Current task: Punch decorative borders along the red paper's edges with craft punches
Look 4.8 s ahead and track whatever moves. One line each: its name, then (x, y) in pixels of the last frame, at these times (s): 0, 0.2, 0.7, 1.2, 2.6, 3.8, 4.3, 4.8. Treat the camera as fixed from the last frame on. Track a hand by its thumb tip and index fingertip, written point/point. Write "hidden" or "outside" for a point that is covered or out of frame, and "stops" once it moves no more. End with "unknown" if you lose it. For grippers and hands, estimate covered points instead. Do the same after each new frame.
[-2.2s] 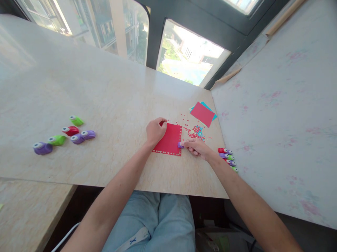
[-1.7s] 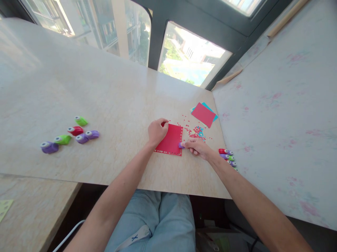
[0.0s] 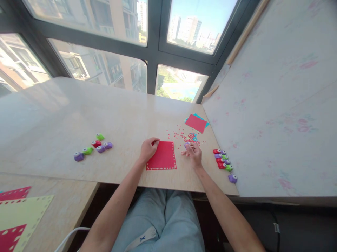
red paper with punched border: (162, 155) (162, 156) (163, 156) (163, 157) (163, 162) (165, 158) stops
small purple craft punch: (187, 145) (182, 145) (185, 139) (175, 139) (127, 142) stops
right hand: (187, 145)/(187, 145) (184, 142)/(183, 145) (188, 138)/(186, 140) (175, 140)/(176, 139) (145, 138)/(140, 134) (213, 158)/(222, 153) (218, 167)/(226, 162) (212, 162)/(215, 162)

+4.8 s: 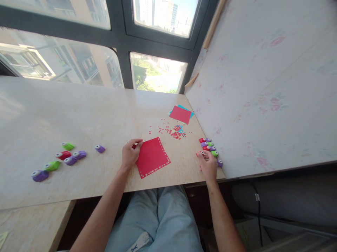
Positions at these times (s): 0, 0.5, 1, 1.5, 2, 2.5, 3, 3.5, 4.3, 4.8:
small red craft punch: (203, 153) (179, 148) (170, 147) (167, 146) (168, 145) (167, 145) (166, 146) stops
left hand: (141, 142)/(143, 141) (141, 140)/(144, 139) (144, 137)/(148, 137) stops
right hand: (199, 152)/(201, 151) (180, 149)/(177, 145) (172, 148)/(168, 145) (169, 147)/(166, 144) (170, 146)/(167, 143) (169, 146)/(166, 143) stops

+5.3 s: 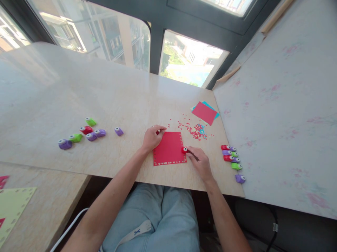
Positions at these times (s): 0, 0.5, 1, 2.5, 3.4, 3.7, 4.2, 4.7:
small red craft punch: (184, 150) (184, 149) (189, 152) (185, 142) (185, 142) (185, 142) hidden hidden
right hand: (188, 153)/(186, 148) (187, 153)/(186, 146) (192, 154)/(190, 149) (188, 144)/(185, 139) stops

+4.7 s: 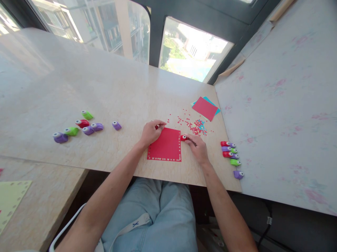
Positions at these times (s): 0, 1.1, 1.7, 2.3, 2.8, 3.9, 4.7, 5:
small red craft punch: hidden (180, 141) (180, 147) stops

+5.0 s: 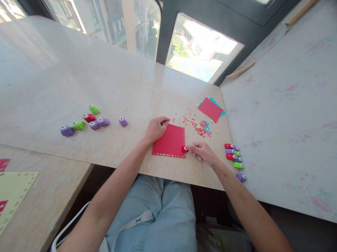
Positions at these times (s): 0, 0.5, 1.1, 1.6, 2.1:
small red craft punch: (185, 149) (185, 148) (185, 149) (185, 148) (191, 143)
right hand: (187, 146)/(192, 153) (185, 147)/(194, 153) (184, 147)/(193, 151) (188, 142)/(191, 145) (190, 143)/(188, 139)

